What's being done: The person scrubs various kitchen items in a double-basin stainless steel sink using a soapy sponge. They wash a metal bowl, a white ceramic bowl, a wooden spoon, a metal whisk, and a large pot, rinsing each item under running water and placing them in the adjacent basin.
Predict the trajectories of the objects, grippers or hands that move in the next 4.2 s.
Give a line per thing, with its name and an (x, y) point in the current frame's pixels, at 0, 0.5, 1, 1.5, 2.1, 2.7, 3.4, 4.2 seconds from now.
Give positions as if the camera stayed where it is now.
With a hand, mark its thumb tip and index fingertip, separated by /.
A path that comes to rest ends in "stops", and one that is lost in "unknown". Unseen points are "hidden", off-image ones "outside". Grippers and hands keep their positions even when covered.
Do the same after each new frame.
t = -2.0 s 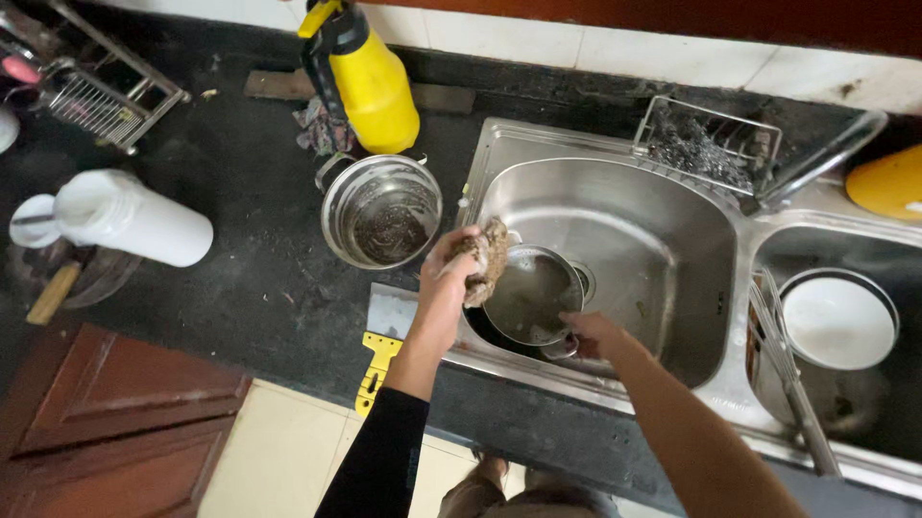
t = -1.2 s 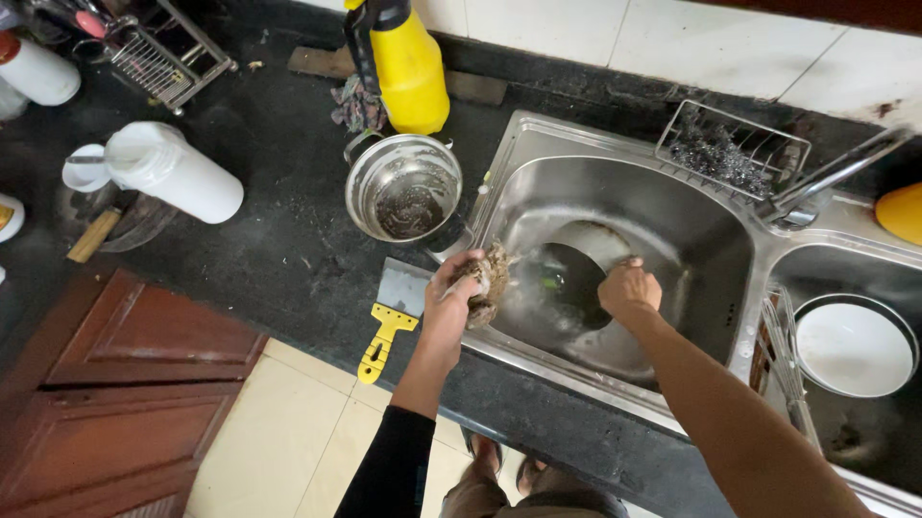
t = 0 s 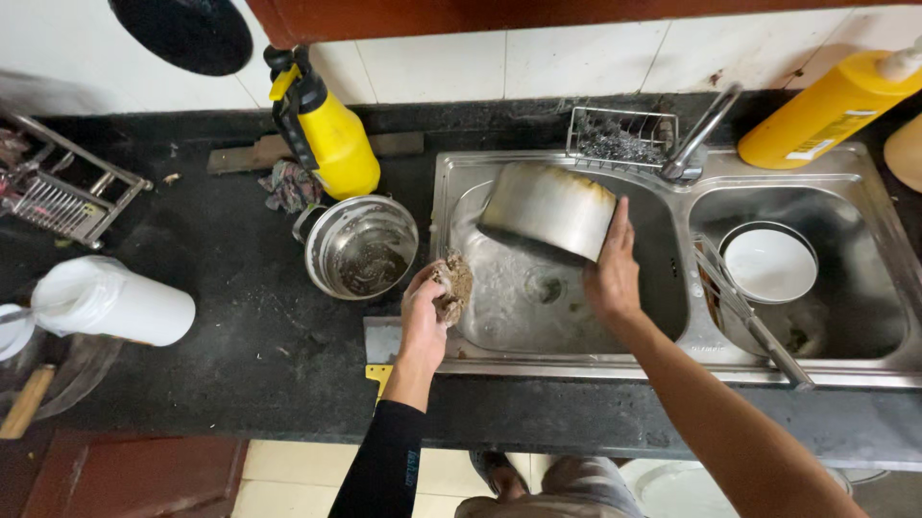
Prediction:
large two-handled metal pot: (547, 213) (559, 248) (548, 280) (555, 274) (583, 254) (574, 276) (569, 250) (604, 233)
brown soapy sponge: (452, 288) (532, 255) (575, 248) (571, 234) (592, 283) (591, 240) (579, 213) (536, 232)
left hand: (440, 286)/(441, 263) (527, 262)/(526, 233) (589, 274)/(595, 252) (594, 254)/(598, 238) (591, 302)/(596, 291) (615, 280)/(622, 264) (607, 257)/(603, 235) (549, 262)/(552, 234)
right hand: (600, 263)/(633, 201) (619, 250)/(608, 246) (628, 253)/(611, 229) (637, 245)/(614, 224) (654, 233)/(639, 200) (643, 241)/(626, 215) (650, 235)/(634, 214) (653, 242)/(666, 190)

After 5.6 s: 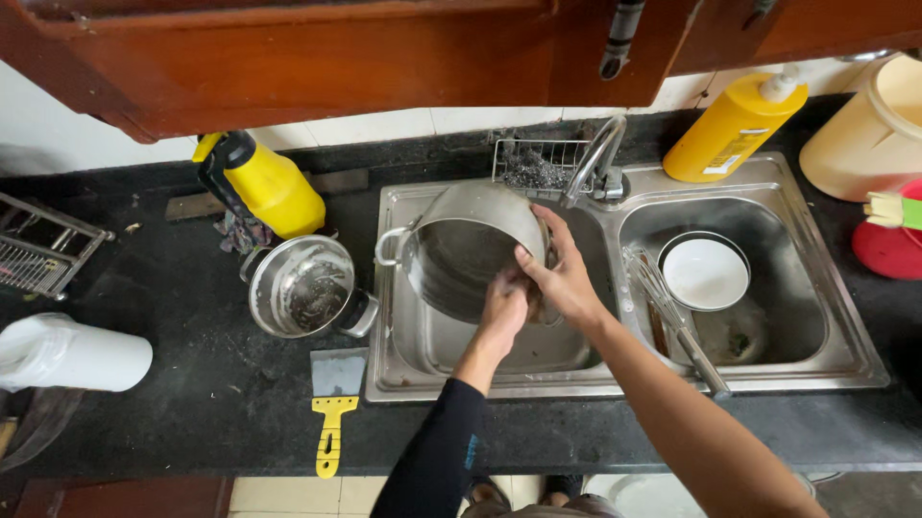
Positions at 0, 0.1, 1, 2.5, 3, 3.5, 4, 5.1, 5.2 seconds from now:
large two-handled metal pot: (475, 252) (477, 256) (474, 254) (477, 253) (476, 272) (478, 255) (487, 252) (468, 253) (481, 254)
brown soapy sponge: (521, 291) (518, 292) (483, 302) (489, 299) (473, 289) (460, 280) (448, 273) hidden hidden
left hand: (526, 293)/(530, 287) (514, 306)/(522, 295) (485, 323)/(493, 322) (514, 324)/(508, 294) (544, 311)/(537, 294) (519, 296)/(522, 286) (485, 302)/(482, 296) (521, 302)/(519, 300) (540, 300)/(535, 295)
right hand: (516, 253)/(532, 209) (518, 253)/(531, 210) (520, 263)/(552, 245) (517, 247)/(549, 201) (514, 270)/(544, 223) (523, 267)/(540, 202) (530, 267)/(545, 198) (512, 274)/(542, 250) (516, 271)/(546, 243)

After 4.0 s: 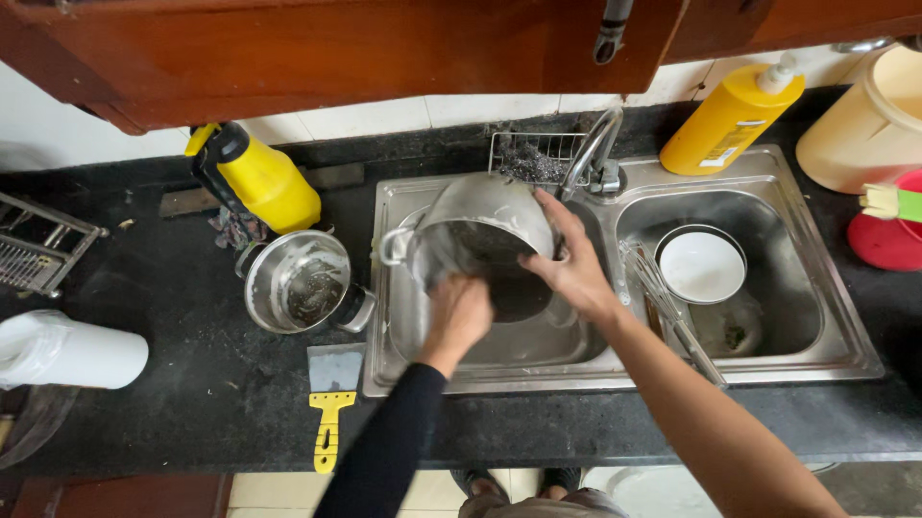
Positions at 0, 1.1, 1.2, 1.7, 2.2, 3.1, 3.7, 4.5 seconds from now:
large two-handled metal pot: (483, 248) (463, 248) (476, 249) (482, 237) (495, 256) (471, 237) (480, 298) (483, 293)
brown soapy sponge: (444, 269) hidden hidden (451, 255) (449, 272) (463, 259) (472, 250) (461, 246)
left hand: (481, 298)/(479, 292) (517, 297)/(515, 296) (536, 295)/(531, 290) (476, 283)/(473, 277) (470, 305)/(475, 292) (508, 313)/(508, 302) (463, 280)/(456, 270) (477, 280)/(480, 273)
right hand: (525, 262)/(540, 192) (507, 269)/(538, 245) (512, 266)/(542, 238) (527, 272)/(557, 219) (536, 266)/(557, 212) (503, 257)/(552, 215) (515, 267)/(515, 233) (527, 255)/(531, 231)

